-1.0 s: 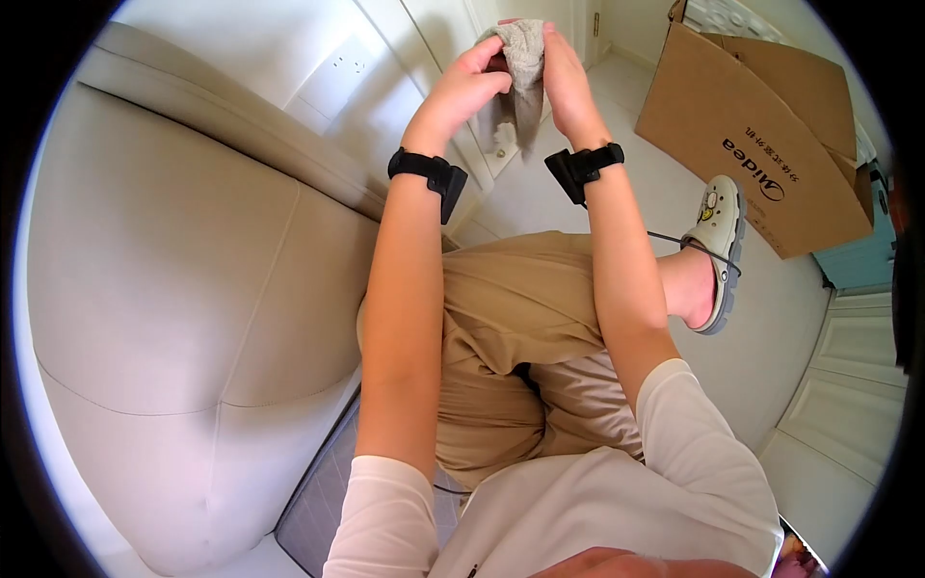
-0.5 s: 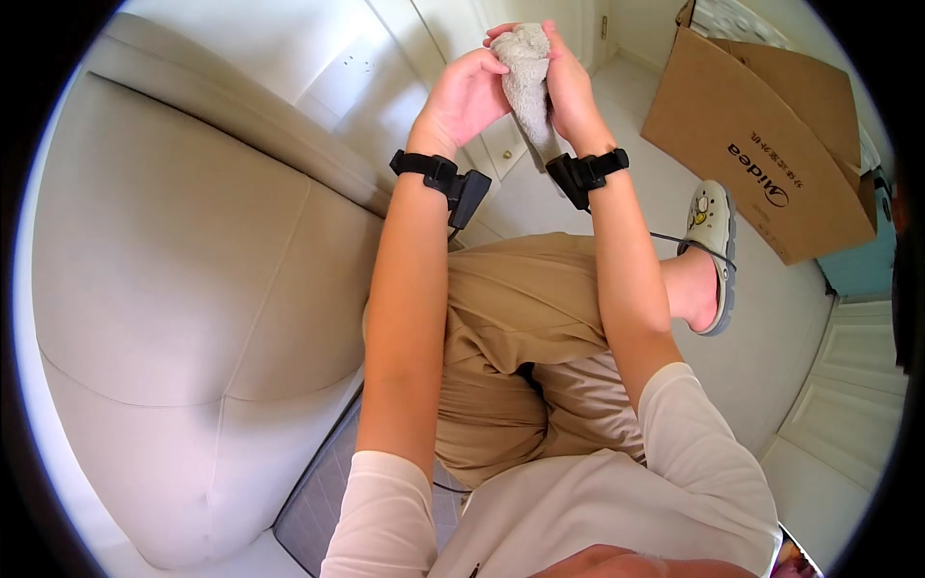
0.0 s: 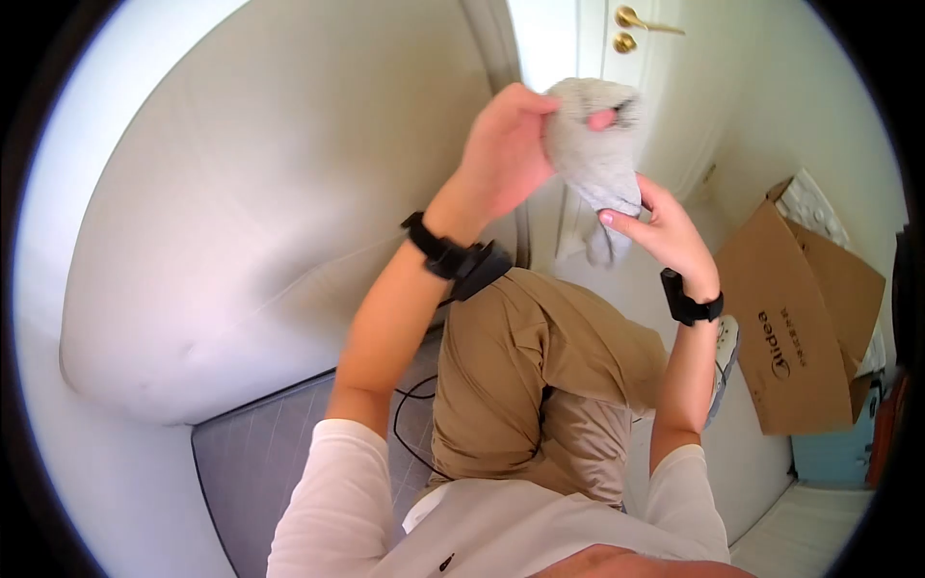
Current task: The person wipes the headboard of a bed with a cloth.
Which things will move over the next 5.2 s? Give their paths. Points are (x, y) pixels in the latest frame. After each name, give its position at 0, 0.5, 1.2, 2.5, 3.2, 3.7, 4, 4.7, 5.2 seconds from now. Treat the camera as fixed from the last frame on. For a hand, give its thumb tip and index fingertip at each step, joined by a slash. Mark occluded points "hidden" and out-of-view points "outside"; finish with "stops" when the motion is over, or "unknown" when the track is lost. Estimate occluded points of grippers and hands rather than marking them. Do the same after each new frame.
light grey cloth: (598, 159) (128, 162) (213, 245) (248, 185) (426, 205) (313, 265) (253, 158) (256, 164) (266, 139)
left hand: (539, 93)/(594, 97) (50, 178)/(138, 18) (88, 189)/(180, 72) (75, 128)/outside (246, 185)/(200, 68) (203, 226)/(209, 182) (144, 148)/(147, 116) (231, 140)/(174, 100) (227, 141)/(173, 102)
right hand: (603, 216)/(601, 184) (506, 186)/(477, 113) (211, 225)/(227, 51) (386, 239)/(394, 113) (409, 94)/(375, 79) (395, 191)/(373, 141) (334, 23)/(354, 13) (268, 124)/(272, 33) (295, 135)/(296, 47)

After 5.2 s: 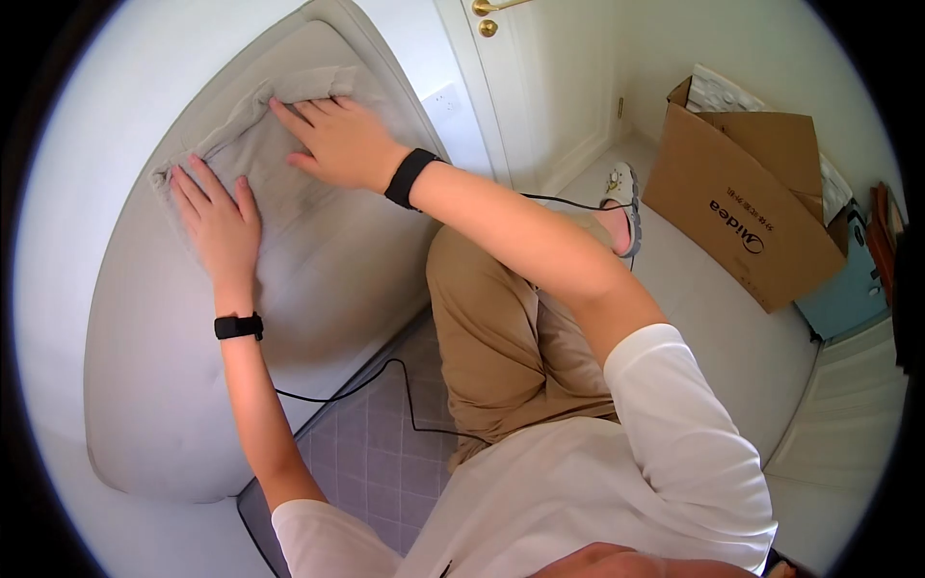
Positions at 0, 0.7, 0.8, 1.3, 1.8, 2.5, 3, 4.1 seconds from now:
light grey cloth: (272, 166) (272, 160) (274, 160) (272, 157) (249, 165) (230, 173) (232, 166) (305, 168)
left hand: (242, 175)/(196, 153) (242, 175)/(197, 151) (243, 175)/(198, 151) (241, 177)/(198, 153) (220, 164)/(177, 155) (199, 188)/(164, 183) (180, 167)/(157, 165) (267, 206)/(227, 200)
right hand: (291, 160)/(280, 101) (291, 161)/(282, 103) (291, 161)/(282, 103) (291, 161)/(283, 102) (239, 144)/(232, 92) (223, 123)/(215, 89) (224, 103)/(224, 77) (339, 151)/(331, 94)

